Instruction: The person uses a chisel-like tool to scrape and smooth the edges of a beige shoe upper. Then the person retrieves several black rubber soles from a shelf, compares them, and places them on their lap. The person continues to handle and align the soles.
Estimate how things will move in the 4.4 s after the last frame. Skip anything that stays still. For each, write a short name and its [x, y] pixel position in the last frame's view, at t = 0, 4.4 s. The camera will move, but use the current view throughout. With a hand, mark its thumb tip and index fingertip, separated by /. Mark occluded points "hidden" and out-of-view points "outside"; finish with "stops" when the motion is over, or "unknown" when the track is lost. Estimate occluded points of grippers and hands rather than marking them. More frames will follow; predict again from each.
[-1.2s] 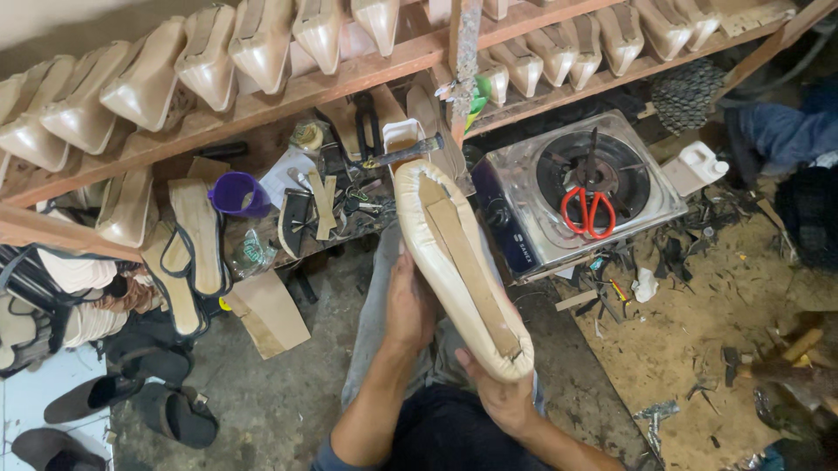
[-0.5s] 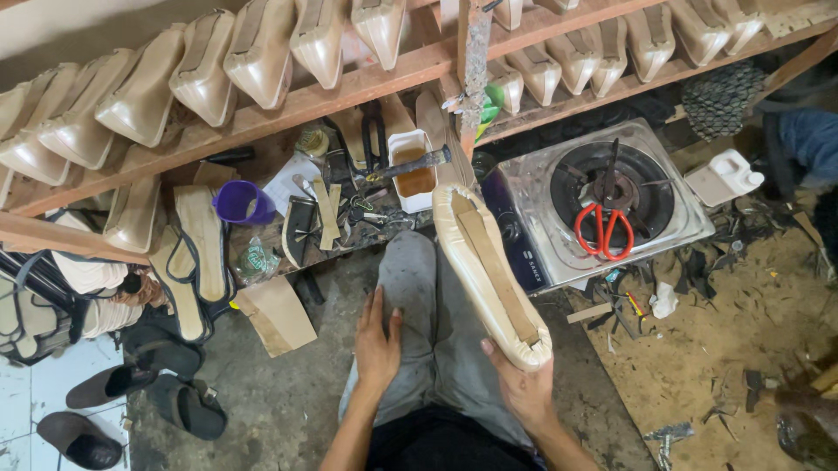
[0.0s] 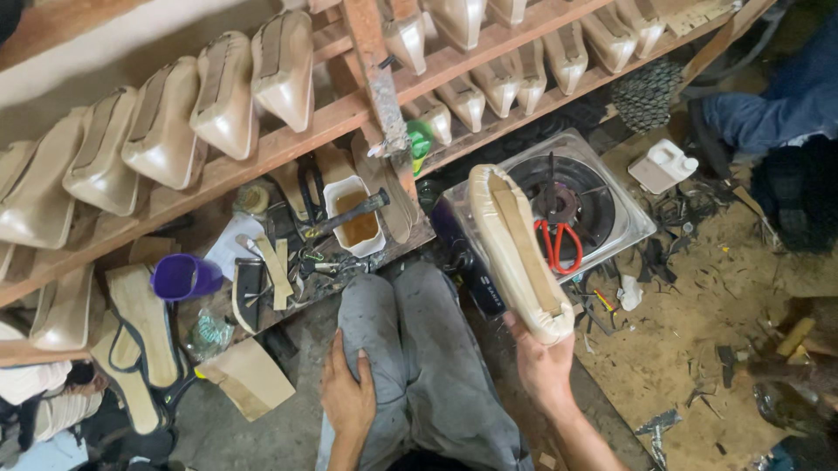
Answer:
left hand: [361, 352]/[336, 330] [353, 330]/[338, 311]
right hand: [508, 317]/[534, 278] [604, 191]/[634, 149]

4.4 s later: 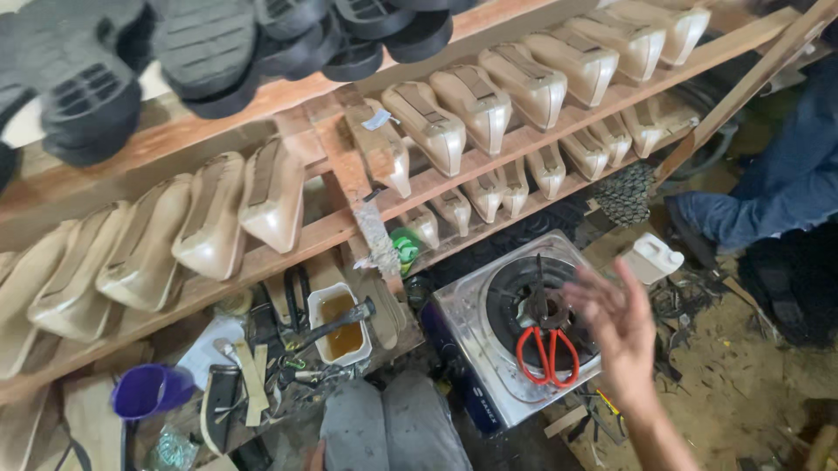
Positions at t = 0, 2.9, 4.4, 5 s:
black rubber sole: hidden [34, 245] outside outside
left hand: [331, 455]/[314, 432] outside outside/[253, 462] outside/[174, 462]
right hand: [594, 311]/[619, 269] outside/[411, 452] outside outside

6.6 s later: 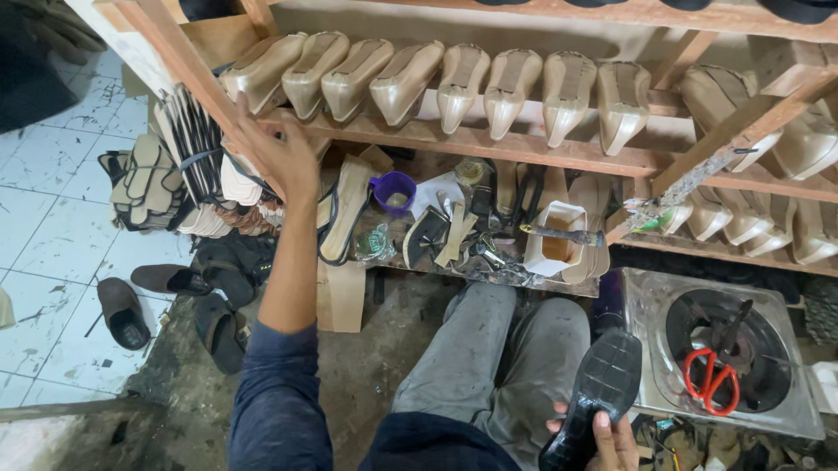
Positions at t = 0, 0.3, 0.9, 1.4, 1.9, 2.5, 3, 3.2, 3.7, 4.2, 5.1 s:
black rubber sole: [596, 399] [595, 396] [580, 398] [598, 416] [623, 445] [625, 449] [623, 450] [623, 449] [620, 450] [621, 453] [627, 455]
beige pointed shoe on last: [623, 105] [623, 105] [623, 105] [623, 105] [631, 101] [643, 102] [638, 103] [638, 103] [641, 104] [645, 105] [634, 107]
left hand: [290, 120]/[242, 91] [276, 116]/[237, 86] [480, 187]/[486, 157] [585, 178]/[579, 132] [626, 145]/[605, 95] [631, 153]/[622, 95] [635, 155]/[615, 98] [637, 151]/[611, 98] [632, 155]/[619, 101] [634, 164]/[626, 106] [567, 156]/[535, 115]
right hand: [603, 418]/[593, 392] [597, 413]/[591, 388] [582, 410]/[576, 387] [604, 427]/[591, 405] [626, 455]/[614, 433] [627, 460]/[615, 436] [625, 460]/[615, 436] [624, 458]/[615, 435] [624, 459]/[613, 436] [624, 460]/[616, 437] [628, 464]/[619, 441]

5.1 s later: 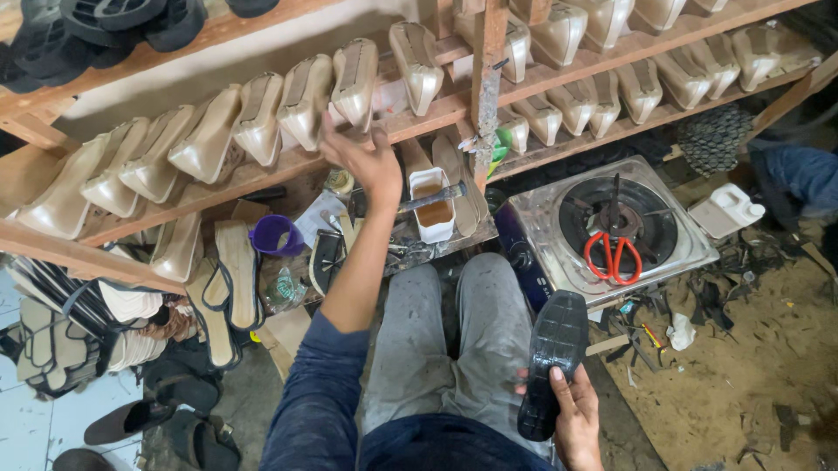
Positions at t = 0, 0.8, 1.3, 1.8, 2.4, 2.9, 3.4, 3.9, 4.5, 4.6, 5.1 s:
black rubber sole: [553, 362] [546, 365] [535, 368] [525, 369] [507, 377] [510, 373] [507, 365] [497, 366] [359, 309] [349, 315] [365, 341]
beige pointed shoe on last: [354, 81] [345, 61] [353, 79] stops
left hand: [379, 135]/[326, 114] [356, 73]/[342, 72] [370, 119]/[336, 95] [270, 216]/[252, 202] [110, 199]/[65, 190] [72, 231]/outside [49, 209]/[11, 217] [100, 233]/[39, 232] [362, 324]/[350, 293] [355, 325]/[361, 304] [345, 332]/[367, 333]
right hand: [554, 371]/[544, 354] [546, 372]/[536, 357] [537, 374]/[528, 359] [525, 374]/[518, 358] [508, 378]/[503, 364] [509, 375]/[506, 355] [509, 368]/[504, 352] [503, 365]/[496, 350] [373, 325]/[378, 313] [369, 319]/[364, 299] [393, 337]/[384, 318]

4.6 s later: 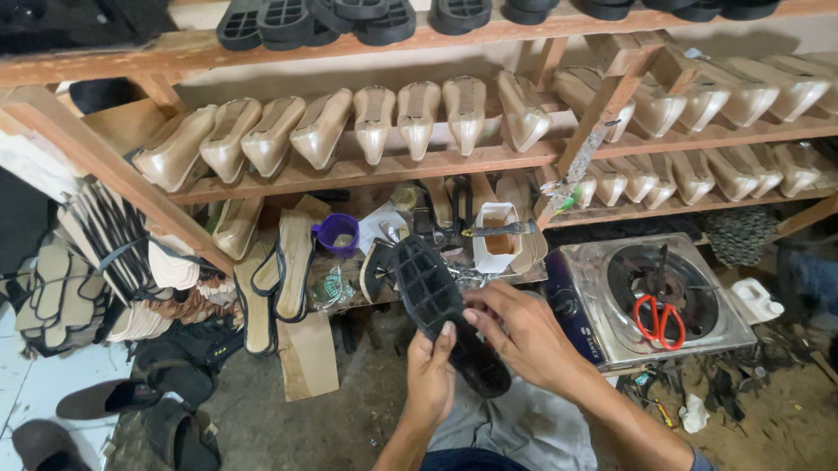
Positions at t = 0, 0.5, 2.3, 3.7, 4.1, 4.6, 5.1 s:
black rubber sole: [448, 314] [441, 346] [449, 274] [478, 256] [490, 260] [499, 264] [486, 261]
stack of black rubber soles: hidden hidden [527, 68] [528, 258] [537, 266] [546, 270] [566, 263]
left hand: [447, 326]/[450, 308] [425, 333]/[443, 340] [412, 259]/[465, 237] [501, 278]/[497, 246] [513, 281]/[509, 249] [517, 285]/[515, 249] [509, 281]/[507, 250]
right hand: [479, 318]/[472, 299] [479, 345]/[470, 326] [553, 57]/[554, 27] [549, 296]/[555, 266] [565, 293]/[566, 268] [579, 292]/[579, 275] [601, 285]/[605, 256]

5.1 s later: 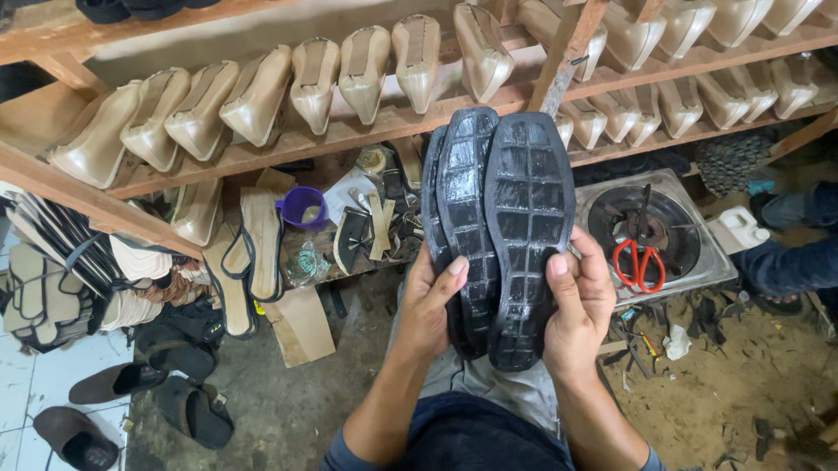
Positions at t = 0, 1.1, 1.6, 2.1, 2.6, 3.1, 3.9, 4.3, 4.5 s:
black rubber sole: [439, 242] [434, 206] [432, 214] [431, 200] [431, 200] [423, 202] [414, 210] [410, 205] [409, 203]
stack of black rubber soles: [521, 238] [494, 183] [484, 197] [484, 185] [482, 185] [539, 179] [460, 189] [455, 187] [454, 185]
left hand: [462, 262]/[462, 226] [463, 222]/[458, 193] [445, 215]/[456, 192] [451, 216]/[453, 189] [452, 220]/[451, 191] [380, 198]/[434, 176] [439, 220]/[433, 185] stops
right hand: [557, 261]/[563, 227] [521, 207]/[522, 168] [510, 201]/[508, 168] [512, 201]/[510, 166] [497, 209]/[504, 170] [549, 199]/[549, 172] [485, 193]/[483, 163] stops

